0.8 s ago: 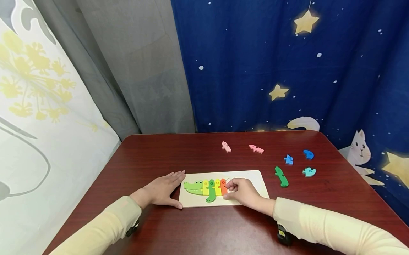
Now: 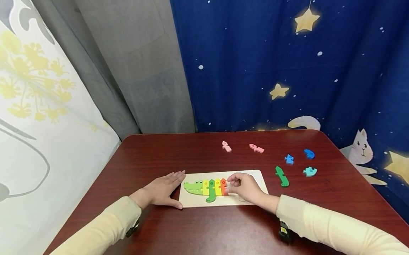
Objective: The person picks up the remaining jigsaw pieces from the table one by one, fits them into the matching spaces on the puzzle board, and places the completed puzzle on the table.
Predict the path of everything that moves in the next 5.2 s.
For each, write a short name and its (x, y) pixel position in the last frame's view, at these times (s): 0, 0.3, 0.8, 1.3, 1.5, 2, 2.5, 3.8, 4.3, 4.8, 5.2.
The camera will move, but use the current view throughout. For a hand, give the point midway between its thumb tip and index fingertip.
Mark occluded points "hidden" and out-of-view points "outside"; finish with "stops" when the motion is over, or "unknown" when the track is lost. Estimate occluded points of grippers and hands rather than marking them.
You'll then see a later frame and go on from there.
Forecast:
right hand: (223, 187) (224, 181) (228, 169) (231, 160) (231, 156) (231, 149) (228, 146) (225, 149) stops

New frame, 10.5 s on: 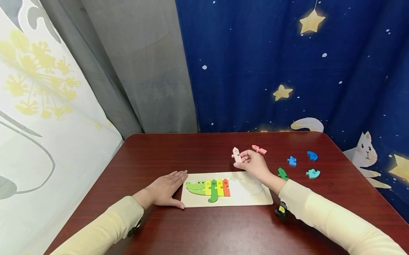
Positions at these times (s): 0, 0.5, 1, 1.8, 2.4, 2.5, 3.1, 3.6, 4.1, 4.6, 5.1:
pale pink puzzle piece: (237, 156) (238, 160) (238, 165) (237, 175) (235, 180) (235, 181) (234, 185) stops
right hand: (234, 162) (234, 167) (235, 171) (234, 182) (232, 188) (232, 188) (230, 192) (229, 193) stops

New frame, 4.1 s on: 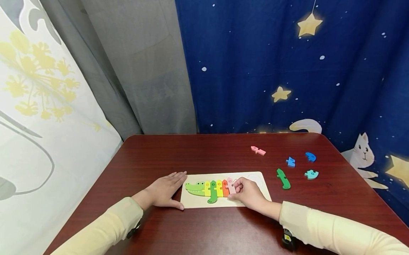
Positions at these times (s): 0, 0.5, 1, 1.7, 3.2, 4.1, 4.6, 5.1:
right hand: (228, 194) (228, 195) (228, 196) (229, 196) (230, 194) (233, 184) (238, 175) (247, 160)

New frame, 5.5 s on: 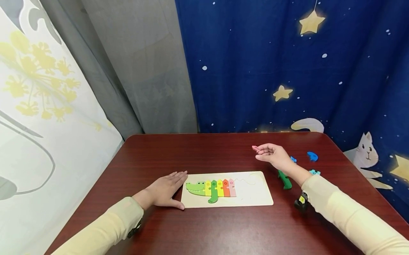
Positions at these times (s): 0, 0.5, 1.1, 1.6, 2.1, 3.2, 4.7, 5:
right hand: (254, 153) (260, 147) (263, 144) (263, 145) (262, 149) (260, 152) stops

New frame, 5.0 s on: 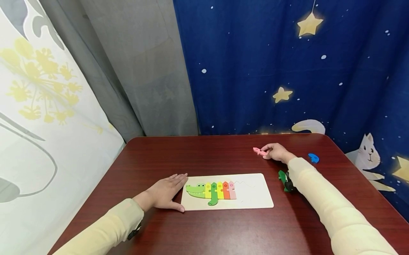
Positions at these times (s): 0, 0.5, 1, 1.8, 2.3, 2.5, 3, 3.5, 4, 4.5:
salmon pink puzzle piece: (260, 152) (261, 152) (260, 151) (256, 147) (254, 145) (253, 145) (253, 145) (253, 147) (252, 151) (250, 157)
right hand: (260, 155) (260, 156) (259, 154) (254, 151) (253, 149) (252, 149) (251, 150) (251, 151) (250, 156) (248, 162)

